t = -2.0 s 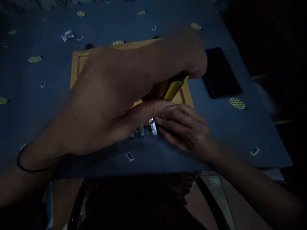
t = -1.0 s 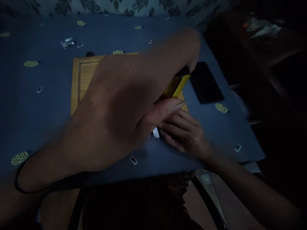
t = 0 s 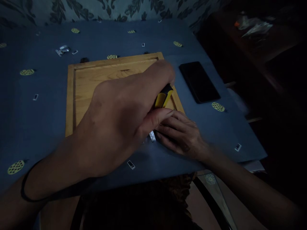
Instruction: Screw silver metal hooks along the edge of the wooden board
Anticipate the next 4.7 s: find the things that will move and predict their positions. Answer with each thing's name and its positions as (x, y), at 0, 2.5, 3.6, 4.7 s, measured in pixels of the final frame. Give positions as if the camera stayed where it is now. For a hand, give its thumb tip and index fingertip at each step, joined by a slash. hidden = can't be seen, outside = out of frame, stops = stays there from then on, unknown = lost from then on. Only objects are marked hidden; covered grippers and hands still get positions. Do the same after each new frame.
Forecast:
yellow and black screwdriver: (162, 102) (169, 97) (164, 106) (165, 111)

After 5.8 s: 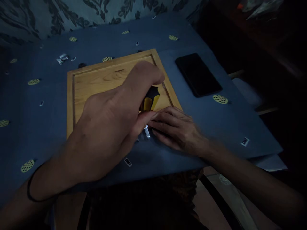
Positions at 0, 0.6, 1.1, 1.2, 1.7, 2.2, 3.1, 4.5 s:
yellow and black screwdriver: (149, 105) (149, 106) (133, 85) (136, 92) (142, 102) (145, 104) (148, 104) hidden
left hand: (156, 109)/(165, 91) (161, 116)/(169, 102) (146, 92)/(172, 85) (152, 94)/(157, 78) (163, 110)/(153, 94) (164, 107)/(157, 102) (162, 113)/(161, 92) unknown
right hand: (152, 132)/(146, 125) (153, 132)/(145, 124) (153, 131)/(146, 125) (153, 132)/(145, 124) (154, 132)/(144, 126) (153, 132)/(144, 125) (153, 132)/(144, 125) (158, 125)/(149, 121)

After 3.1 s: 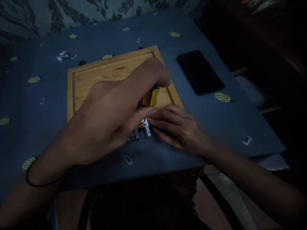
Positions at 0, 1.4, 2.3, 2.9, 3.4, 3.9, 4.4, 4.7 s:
yellow and black screwdriver: (150, 101) hidden (206, 69) (213, 90) (201, 96) (199, 87) (191, 86) (196, 88)
right hand: (154, 130)/(145, 123) (159, 123)/(150, 118) (167, 87)/(166, 73) (186, 88)/(168, 73) (176, 96)/(160, 86) (183, 82)/(169, 74) (170, 86)/(166, 75) (172, 87)/(168, 76)

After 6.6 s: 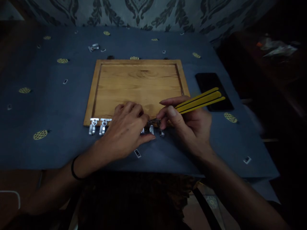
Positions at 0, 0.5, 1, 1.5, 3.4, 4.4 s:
yellow and black screwdriver: (188, 106) (182, 108) (178, 104) (179, 107) (176, 87) (157, 90)
left hand: (152, 136)/(148, 122) (152, 136)/(148, 122) (152, 135)/(148, 122) (152, 136)/(147, 123) (128, 181)/(151, 148) (94, 50)/(89, 46)
right hand: (166, 106)/(160, 104) (157, 113)/(157, 121) (154, 113)/(155, 114) (154, 112)/(156, 114) (169, 94)/(169, 97) (169, 87)/(165, 88)

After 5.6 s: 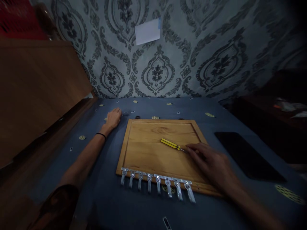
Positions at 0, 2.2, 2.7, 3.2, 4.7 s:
silver metal hook: hidden (220, 210) (230, 204) (228, 200) (229, 192)
right hand: (189, 149)/(185, 149) (215, 216)/(212, 216) (211, 208)/(209, 211) (207, 206)/(206, 212) (210, 204)/(208, 214)

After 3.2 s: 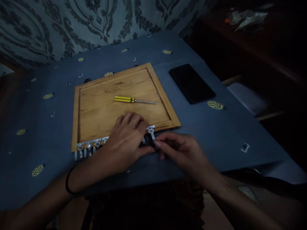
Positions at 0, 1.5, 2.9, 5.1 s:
left hand: (153, 148)/(150, 130) (151, 138)/(150, 128) stops
right hand: (152, 141)/(153, 145) (156, 138)/(155, 145) (165, 142)/(153, 133) (162, 143)/(150, 134)

